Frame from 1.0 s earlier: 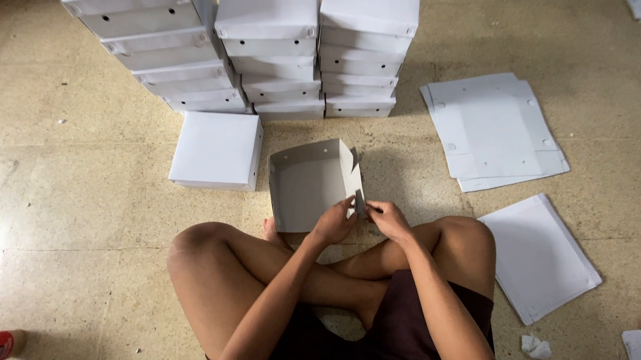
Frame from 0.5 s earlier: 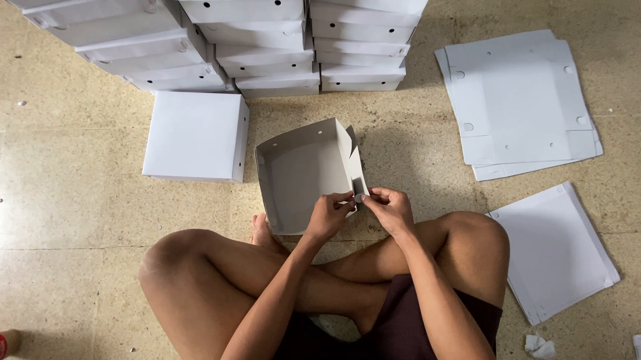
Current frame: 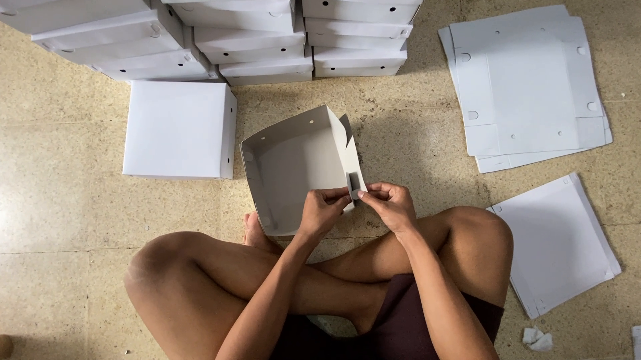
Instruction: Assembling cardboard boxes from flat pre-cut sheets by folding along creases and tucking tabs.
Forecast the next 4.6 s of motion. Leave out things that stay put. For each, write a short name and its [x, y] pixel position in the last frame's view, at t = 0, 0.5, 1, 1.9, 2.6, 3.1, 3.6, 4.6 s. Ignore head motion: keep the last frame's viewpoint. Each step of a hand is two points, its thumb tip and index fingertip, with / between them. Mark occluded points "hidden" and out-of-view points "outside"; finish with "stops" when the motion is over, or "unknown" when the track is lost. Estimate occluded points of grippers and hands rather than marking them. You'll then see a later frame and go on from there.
open cardboard box: [299, 172] [300, 173] [306, 180] [321, 189] [319, 190] [319, 195] [318, 196] [323, 181]
left hand: [348, 200]/[348, 191] [349, 199]/[349, 191] [349, 210]/[351, 209] [361, 172]/[365, 161] [366, 163]/[362, 152] [366, 161]/[365, 162] [361, 163]/[364, 157] [374, 176]/[378, 160]
right hand: [361, 195]/[362, 189] [355, 199]/[361, 191] [360, 183]/[361, 183] [377, 163]/[373, 170] [373, 163]/[374, 165] [378, 165]/[390, 150] [373, 167]/[382, 155] [378, 178]/[381, 160]

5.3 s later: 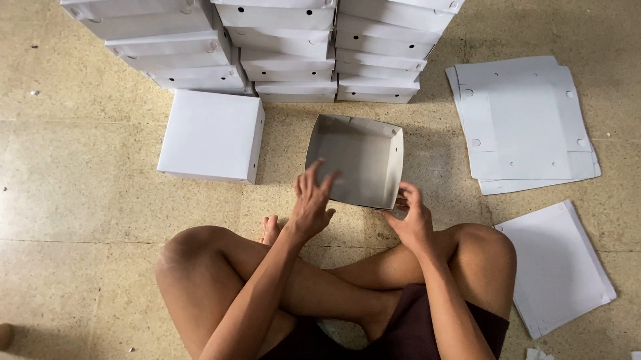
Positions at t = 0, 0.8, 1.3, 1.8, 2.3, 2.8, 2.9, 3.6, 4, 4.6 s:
open cardboard box: [356, 162] [342, 152] [349, 156] [332, 144] [343, 157] [338, 155] [331, 158] [344, 160] [301, 144] [291, 138]
left hand: [329, 211]/[332, 176] [320, 206]/[287, 174] [329, 199]/[316, 177] [336, 179]/[297, 165] [315, 189]/[288, 167] [307, 179]/[289, 160] [315, 183]/[287, 162] [329, 202]/[304, 160] [303, 191]/[278, 169] [271, 182]/[260, 143]
right hand: [383, 215]/[401, 186] [397, 198]/[416, 167] [376, 196]/[385, 179] [378, 203]/[407, 163] [371, 219]/[375, 199] [376, 206]/[408, 166] [373, 202]/[413, 164] [355, 207]/[379, 174] [334, 195]/[350, 158] [329, 191]/[333, 159]

